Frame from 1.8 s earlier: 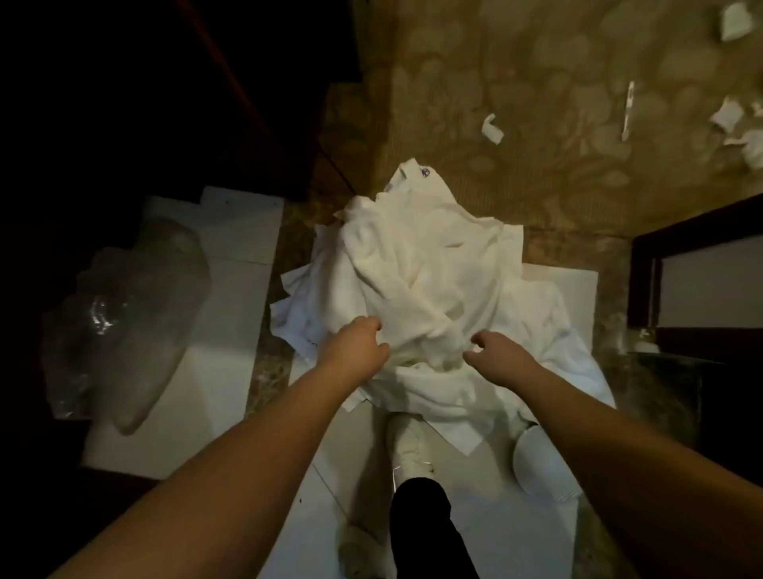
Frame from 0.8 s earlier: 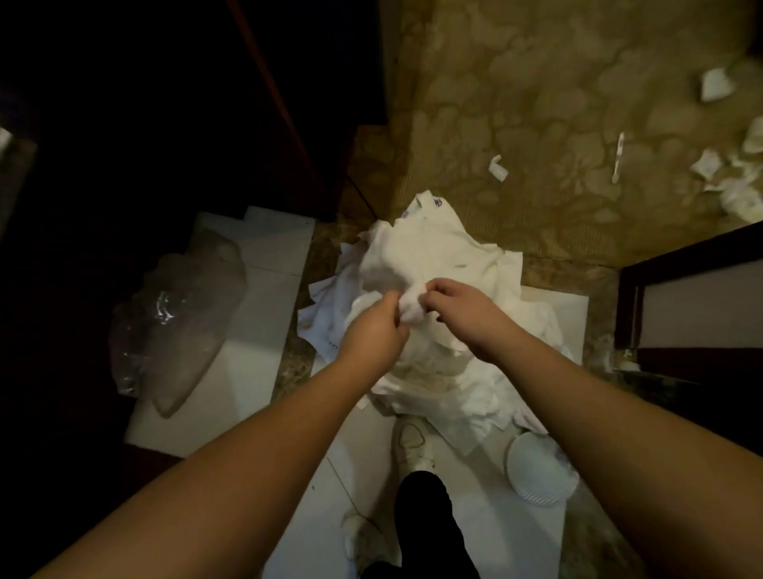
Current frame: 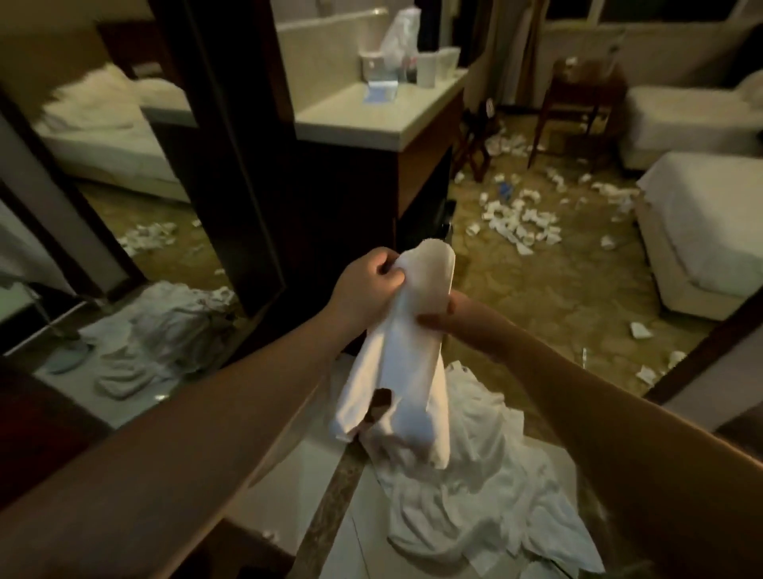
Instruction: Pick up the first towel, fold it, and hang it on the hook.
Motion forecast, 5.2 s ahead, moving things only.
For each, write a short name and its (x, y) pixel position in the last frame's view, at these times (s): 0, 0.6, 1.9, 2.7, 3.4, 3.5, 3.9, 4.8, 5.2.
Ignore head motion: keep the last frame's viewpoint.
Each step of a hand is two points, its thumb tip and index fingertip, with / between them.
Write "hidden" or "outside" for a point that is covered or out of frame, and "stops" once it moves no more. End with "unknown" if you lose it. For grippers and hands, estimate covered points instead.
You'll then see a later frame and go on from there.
white towel with red flower emblem: (405, 352) (295, 549) hidden hidden hidden hidden hidden hidden hidden
left hand: (399, 269)/(402, 266) (142, 523)/(160, 525) unknown
right hand: (413, 322)/(416, 303) outside/(352, 573) unknown

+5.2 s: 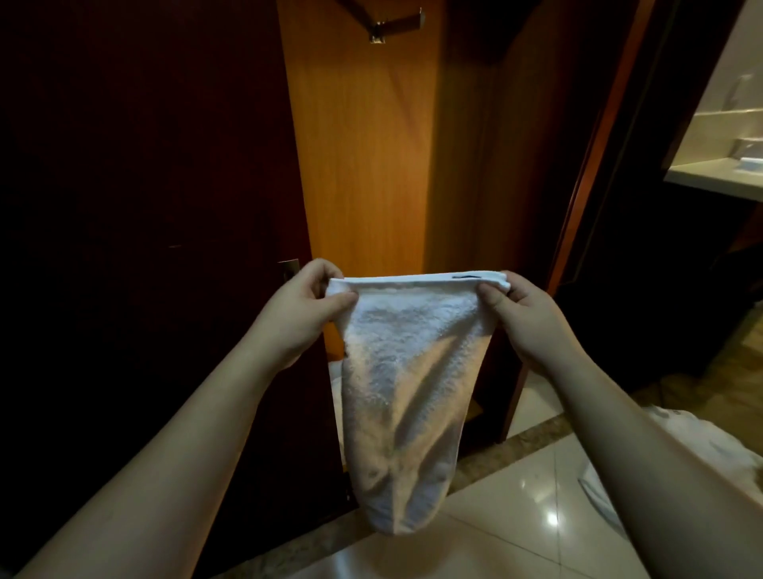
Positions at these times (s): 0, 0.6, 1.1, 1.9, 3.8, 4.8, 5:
white towel with red flower emblem: (408, 400) (416, 417) (380, 399) (405, 437) (353, 445) (380, 343) (378, 319)
left hand: (354, 294)/(345, 291) (341, 288)/(336, 280) (341, 261)/(341, 269) (362, 301)/(369, 311) (363, 319)/(364, 288) (387, 211)/(384, 206) (370, 177)/(368, 176)
right hand: (477, 281)/(465, 282) (471, 258)/(462, 260) (468, 260)/(449, 262) (452, 310)/(445, 319) (359, 335)/(360, 313) (394, 344)/(398, 321) (400, 325)/(392, 318)

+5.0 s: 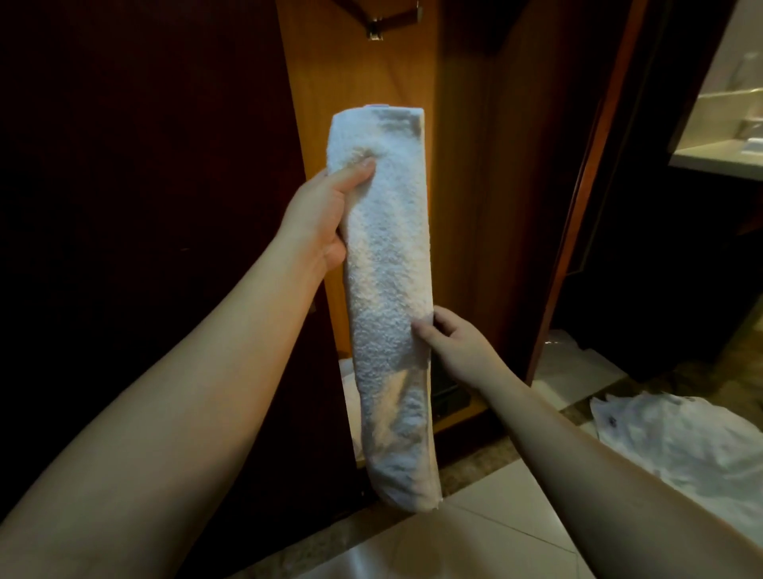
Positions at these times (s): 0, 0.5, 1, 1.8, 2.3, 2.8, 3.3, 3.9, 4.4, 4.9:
white towel with red flower emblem: (389, 310) (401, 329) (407, 310) (435, 368) (436, 272) (417, 224) (416, 166) (410, 112) (446, 88) (454, 21)
left hand: (376, 171)/(374, 171) (366, 164)/(361, 172) (376, 150)/(371, 160) (364, 206)/(366, 223) (403, 237)/(410, 255) (394, 260)/(403, 279) (367, 193)/(410, 235) (359, 111)/(387, 126) (370, 80)/(374, 98) outside/(393, 19)
right hand: (411, 315)/(402, 309) (417, 335)/(423, 331) (410, 364)/(403, 351) (432, 368)/(415, 364) (427, 254)/(420, 268) (433, 177)/(418, 205) (418, 118)/(411, 155) (456, 71)/(453, 104) (527, 70)/(519, 82) outside/(506, 22)

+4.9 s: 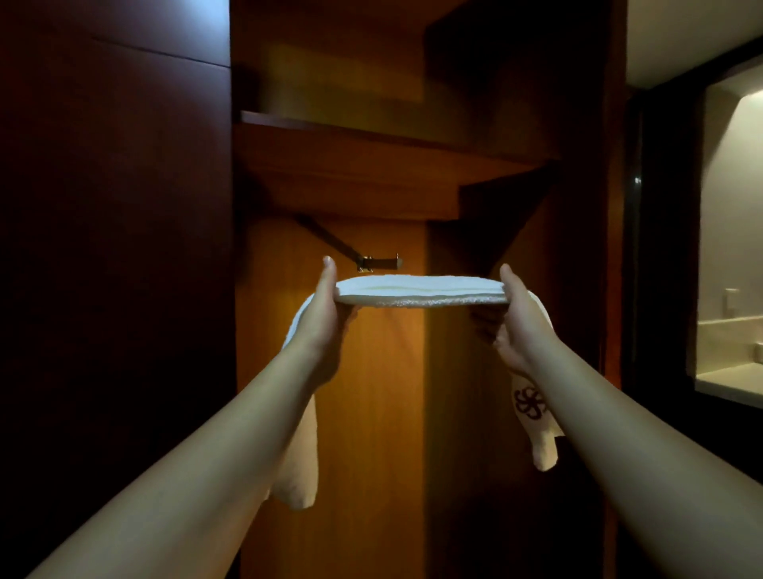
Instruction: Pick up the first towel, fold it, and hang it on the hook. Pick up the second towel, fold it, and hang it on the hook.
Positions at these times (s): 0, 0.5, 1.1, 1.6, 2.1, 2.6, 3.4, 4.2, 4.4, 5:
white towel with red flower emblem: (417, 290) (409, 239) (375, 242) (369, 256) (369, 264) (370, 301) (378, 319) hidden hidden hidden
left hand: (334, 261)/(355, 282) (345, 219)/(378, 239) (324, 224)/(345, 243) (328, 244)/(351, 257) (349, 287)/(355, 294) (355, 323)/(376, 353) (392, 436)/(382, 423) outside outside outside
right hand: (496, 269)/(476, 291) (476, 213)/(450, 227) (423, 223)/(401, 241) (419, 246)/(400, 260) (400, 293)/(391, 296) (393, 315)/(395, 337) (437, 437)/(449, 419) outside outside outside

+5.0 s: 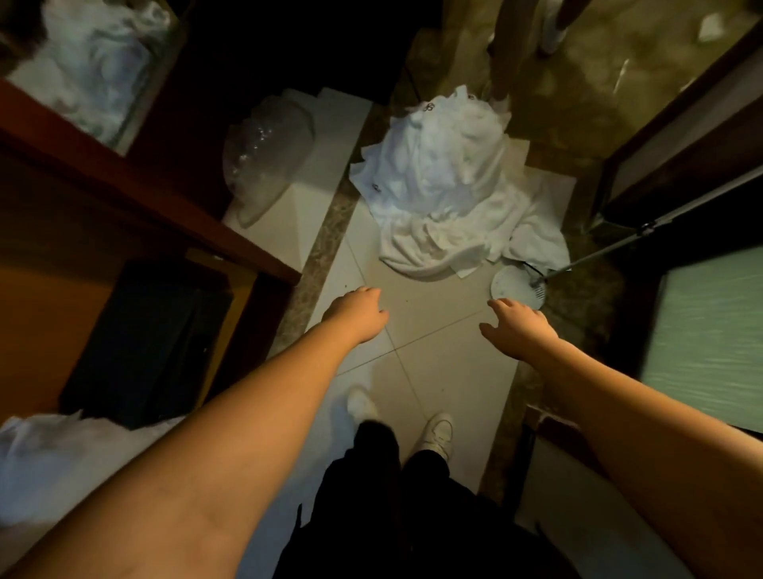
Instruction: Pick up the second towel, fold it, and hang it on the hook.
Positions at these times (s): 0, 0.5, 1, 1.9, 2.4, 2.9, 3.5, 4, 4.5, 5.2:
white towel with gray-purple emblem: (429, 251) (429, 251) (429, 251) (432, 224) (423, 191) (432, 138) (365, 154) (138, 436) outside hidden
left hand: (382, 308)/(372, 292) (405, 204)/(400, 203) (417, 218)/(416, 216) (426, 213)/(430, 215) (414, 160)/(415, 162) (411, 85)/(411, 84) outside unknown
right hand: (478, 323)/(489, 300) (462, 232)/(473, 228) (450, 237)/(455, 238) (430, 242)/(443, 229) (430, 177)/(432, 181) (444, 102)/(450, 111) (395, 51)/(409, 70) outside unknown

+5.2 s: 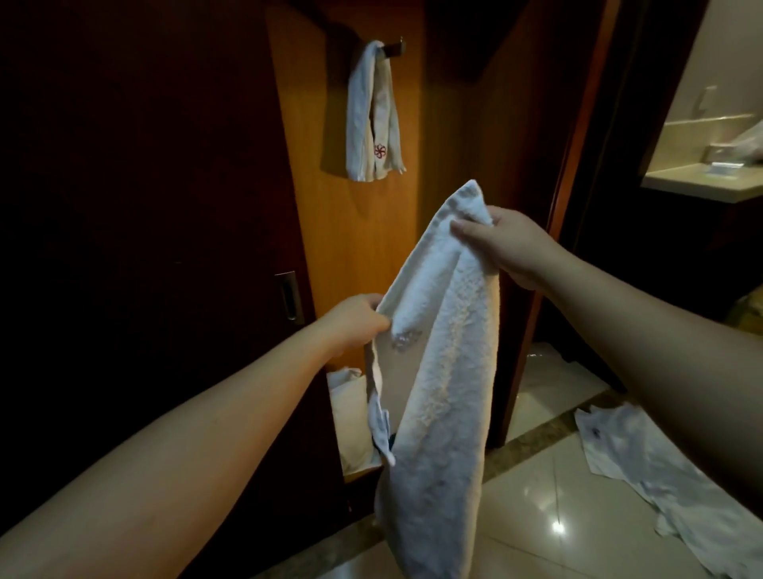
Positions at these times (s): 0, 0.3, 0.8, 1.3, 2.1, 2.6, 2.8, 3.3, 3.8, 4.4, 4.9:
white towel with gray-purple emblem: (439, 388) (387, 405) (379, 390) (363, 408) (363, 489) (364, 484) (367, 498) (392, 464) (363, 440) (340, 433) (338, 455)
left hand: (391, 324)/(405, 310) (298, 311)/(311, 309) (250, 290)/(249, 292) (264, 296)/(273, 294) (350, 340)/(353, 334) (347, 319)/(381, 333) (358, 324)/(396, 336) (336, 381)/(326, 327) (305, 284)/(318, 289) (250, 236)/(271, 255) (271, 279)/(299, 293)
right hand: (448, 223)/(446, 230) (461, 226)/(460, 229) (476, 244)/(477, 254) (465, 300)/(452, 315) (367, 333)/(351, 346) (363, 372)/(373, 323) (386, 350)/(381, 327) (399, 294)/(374, 295) (436, 272)/(421, 276) (424, 239)/(421, 272) (392, 328)/(384, 305)

